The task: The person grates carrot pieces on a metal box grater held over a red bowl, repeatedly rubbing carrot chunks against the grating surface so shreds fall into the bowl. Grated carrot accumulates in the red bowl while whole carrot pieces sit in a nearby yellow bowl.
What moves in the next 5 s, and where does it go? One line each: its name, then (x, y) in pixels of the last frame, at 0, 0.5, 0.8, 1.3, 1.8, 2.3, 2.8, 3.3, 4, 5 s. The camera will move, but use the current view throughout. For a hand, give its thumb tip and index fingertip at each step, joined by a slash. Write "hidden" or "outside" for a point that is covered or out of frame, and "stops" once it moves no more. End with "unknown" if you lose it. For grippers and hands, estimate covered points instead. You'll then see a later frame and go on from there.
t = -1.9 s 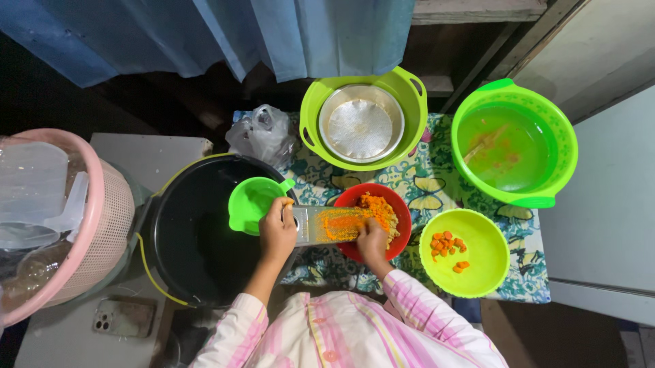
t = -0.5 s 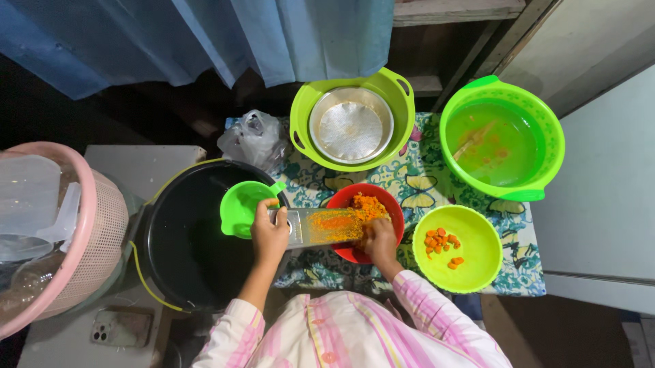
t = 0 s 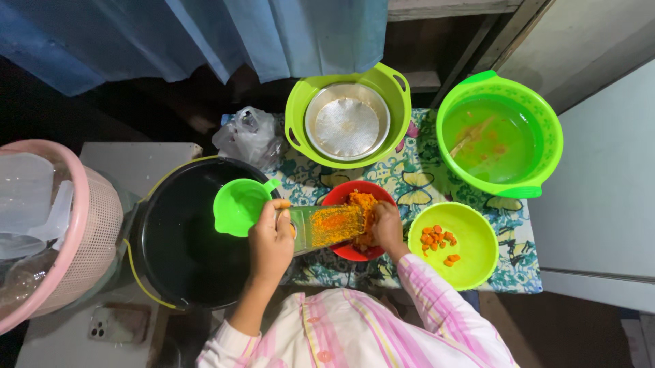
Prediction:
metal grater: (322, 226) (315, 225) (315, 220) (298, 227) (303, 223) (322, 219) (314, 217) (307, 217) (322, 211) (349, 215)
carrot piece: hidden hidden hidden hidden hidden hidden hidden hidden (410, 222) (382, 209)
left hand: (286, 213)/(289, 208) (280, 217)/(283, 210) (281, 213)/(284, 205) (262, 229)/(264, 218) (271, 227)/(271, 216) (292, 215)/(294, 205) (270, 203)/(272, 198) (260, 204)/(263, 199) (282, 198)/(283, 192) (320, 202)/(322, 197)
right hand: (375, 216)/(372, 202) (358, 215)/(351, 203) (355, 227)/(350, 210) (338, 236)/(337, 226) (335, 222)/(330, 205) (375, 224)/(369, 213) (384, 225)/(382, 211) (454, 226)/(456, 219) (407, 217)/(409, 207) (376, 212)/(376, 205)

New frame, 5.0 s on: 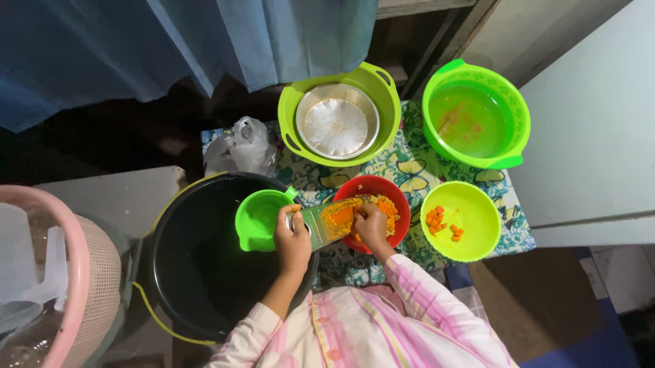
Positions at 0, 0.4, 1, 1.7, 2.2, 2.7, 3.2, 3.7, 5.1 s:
metal grater: (330, 222) (326, 227) (319, 230) (320, 229) (322, 229) (326, 228) (329, 226) (330, 226) (324, 230)
carrot piece: (357, 210) (356, 213) (325, 230) (354, 218) (352, 216) (342, 227) (370, 213) (353, 218) (326, 229)
left hand: (299, 213)/(299, 209) (294, 220)/(294, 214) (283, 228)/(284, 221) (283, 226)/(285, 219) (286, 225)/(287, 219) (290, 225)/(290, 219) (293, 223)/(293, 217) (297, 219)/(298, 215) (291, 226)/(291, 220)
right hand: (353, 213)/(351, 207) (351, 214)/(349, 208) (338, 227)/(334, 220) (348, 224)/(345, 219) (348, 224)/(344, 219) (344, 227)/(342, 221) (369, 210)/(368, 204) (354, 219)/(355, 209) (338, 225)/(337, 219)

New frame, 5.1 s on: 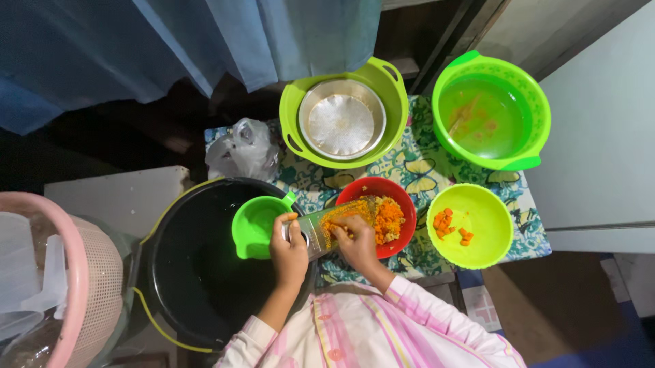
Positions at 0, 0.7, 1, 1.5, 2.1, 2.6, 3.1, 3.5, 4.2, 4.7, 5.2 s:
carrot piece: (332, 225) (360, 213) (357, 215) (364, 213) (339, 223) (330, 228) (337, 224) (342, 224) (367, 211) (355, 217) (364, 214)
right hand: (344, 220)/(343, 215) (353, 216)/(348, 216) (354, 215)/(349, 212) (354, 216)/(349, 214) (345, 218)/(343, 216) (338, 223)/(336, 217) (346, 220)/(343, 215) (347, 218)/(346, 213) (365, 210)/(362, 207) (358, 214)/(356, 210) (361, 220)/(358, 214)

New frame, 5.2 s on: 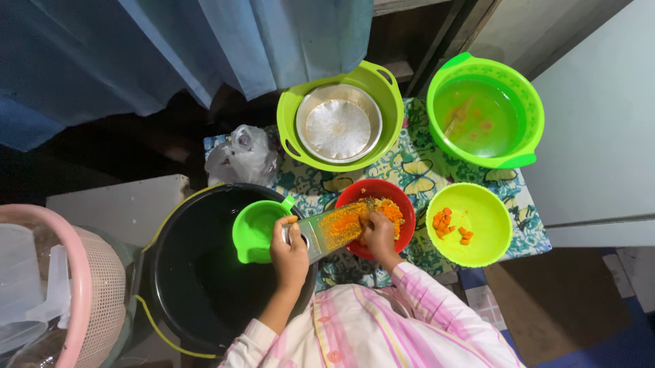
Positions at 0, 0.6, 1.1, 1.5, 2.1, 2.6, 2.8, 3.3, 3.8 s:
carrot piece: (363, 218) (331, 230) (329, 230) (325, 233) (360, 219) (363, 216) (331, 233) (343, 224) (360, 215)
right hand: (360, 223)/(357, 218) (347, 232)/(340, 225) (344, 233)/(336, 225) (342, 233)/(335, 226) (355, 227)/(351, 221) (354, 224)/(350, 220) (347, 232)/(340, 227) (351, 228)/(344, 224) (357, 220)/(350, 215)

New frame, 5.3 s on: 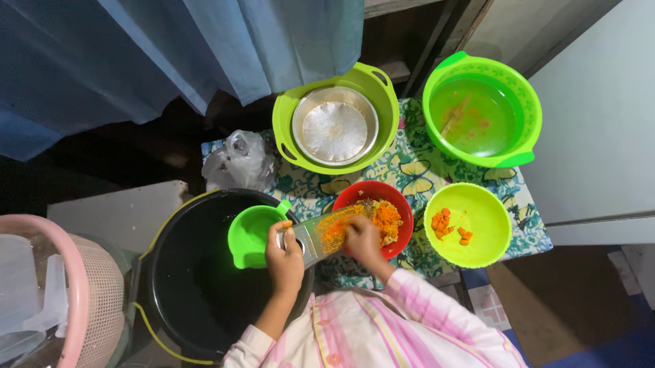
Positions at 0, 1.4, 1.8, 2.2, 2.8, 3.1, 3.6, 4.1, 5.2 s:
carrot piece: (345, 227) (334, 234) (337, 234) (340, 229) (339, 232) (338, 233) (342, 234) (344, 228) (366, 221)
right hand: (346, 229)/(343, 224) (342, 231)/(338, 228) (344, 231)/(341, 227) (345, 226)/(341, 222) (345, 230)/(340, 225) (343, 231)/(338, 227) (346, 228)/(344, 224) (345, 227)/(342, 224) (362, 219)/(357, 216)

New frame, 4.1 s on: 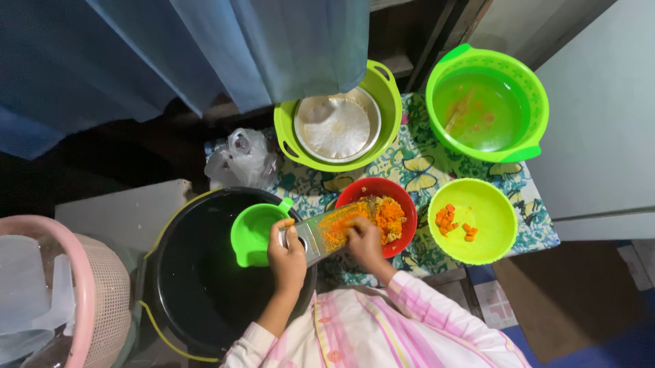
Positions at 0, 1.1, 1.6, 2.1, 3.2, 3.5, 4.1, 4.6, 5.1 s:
carrot piece: (348, 225) (370, 217) (385, 208) hidden hidden (366, 214) (358, 217) (358, 214) (364, 218)
left hand: (292, 229)/(293, 222) (296, 224)/(296, 218) (298, 224)/(297, 218) (292, 227)/(293, 220) (291, 229)/(291, 223) (294, 228)/(295, 223) (306, 220)/(305, 215) (309, 218)/(307, 212) (310, 215)/(308, 209)
right hand: (349, 224)/(345, 220) (365, 215)/(360, 213) (386, 201)/(383, 196) (377, 210)/(373, 207) (378, 203)/(377, 202) (363, 215)/(359, 208) (361, 222)/(355, 215) (360, 216)/(357, 209) (362, 222)/(362, 214)

